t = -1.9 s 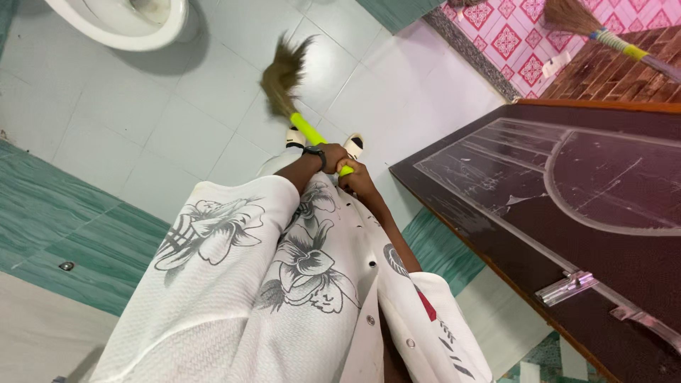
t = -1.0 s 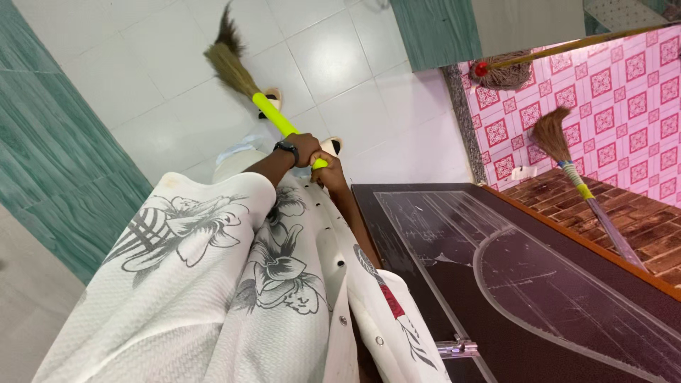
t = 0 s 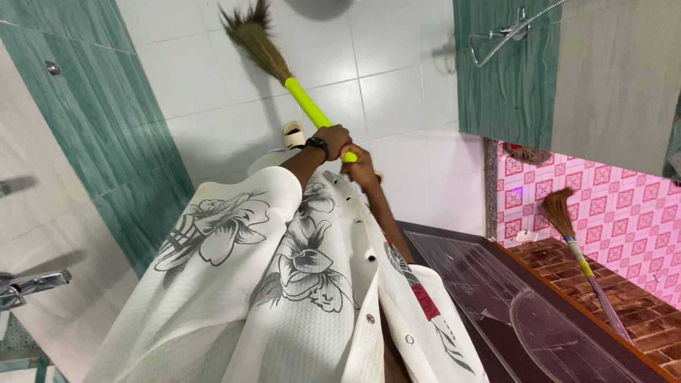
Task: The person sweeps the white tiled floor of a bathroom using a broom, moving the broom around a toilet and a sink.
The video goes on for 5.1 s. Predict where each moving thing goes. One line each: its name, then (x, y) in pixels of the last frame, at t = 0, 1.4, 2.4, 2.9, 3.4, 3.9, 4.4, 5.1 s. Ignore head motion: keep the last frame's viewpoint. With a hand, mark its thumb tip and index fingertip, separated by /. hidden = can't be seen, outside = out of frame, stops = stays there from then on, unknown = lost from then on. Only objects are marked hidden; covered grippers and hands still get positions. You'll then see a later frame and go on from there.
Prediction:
grass broom with neon green handle: (295, 88) (224, 111) (152, 68) outside (157, 5) (157, 82) (206, 186) (242, 219)
left hand: (344, 152)/(344, 149) (292, 82)/(288, 79) (229, 27)/(229, 28) outside outside (209, 9)/(202, 7) (198, 99)/(191, 103) (186, 158)/(187, 163)
right hand: (344, 169)/(343, 159) (300, 75)/(288, 73) (225, 15)/(211, 13) outside outside outside/(208, 3) (195, 88)/(193, 100) (179, 161)/(178, 165)

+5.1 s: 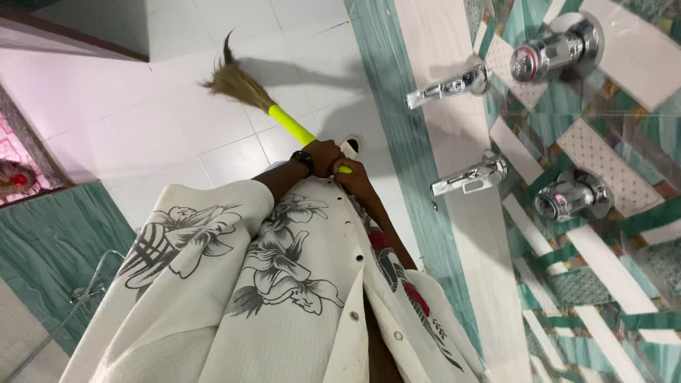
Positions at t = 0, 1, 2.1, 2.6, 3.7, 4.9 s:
grass broom with neon green handle: (279, 115) (217, 15) outside (153, 3) (61, 74) (86, 43)
left hand: (334, 172)/(336, 164) (287, 59)/(288, 51) outside (219, 4)/outside (152, 49)/(143, 41) (153, 14)/(138, 8)
right hand: (334, 177)/(336, 173) (277, 69)/(274, 62) outside (203, 1)/outside (134, 57)/(119, 52) (144, 12)/(129, 11)

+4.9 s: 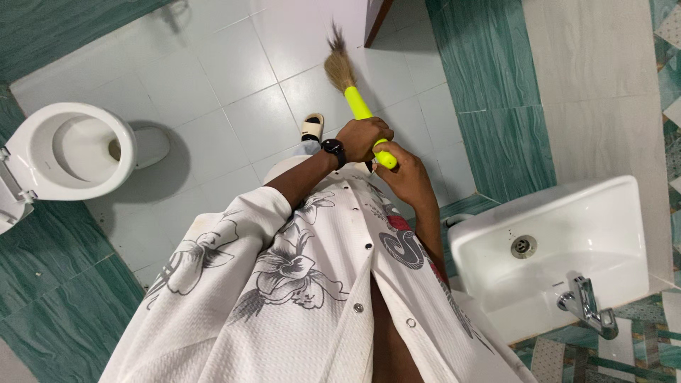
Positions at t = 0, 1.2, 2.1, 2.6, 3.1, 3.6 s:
grass broom with neon green handle: (355, 101) (270, 86) (269, 12) outside outside outside
left hand: (380, 154)/(384, 142) (305, 141)/(324, 130) (321, 70)/(335, 64) (321, 5)/outside (276, 6)/outside (303, 19)/(309, 8)
right hand: (377, 166)/(378, 151) (312, 117)/(316, 103) (294, 34)/(290, 51) outside outside outside/(284, 2)

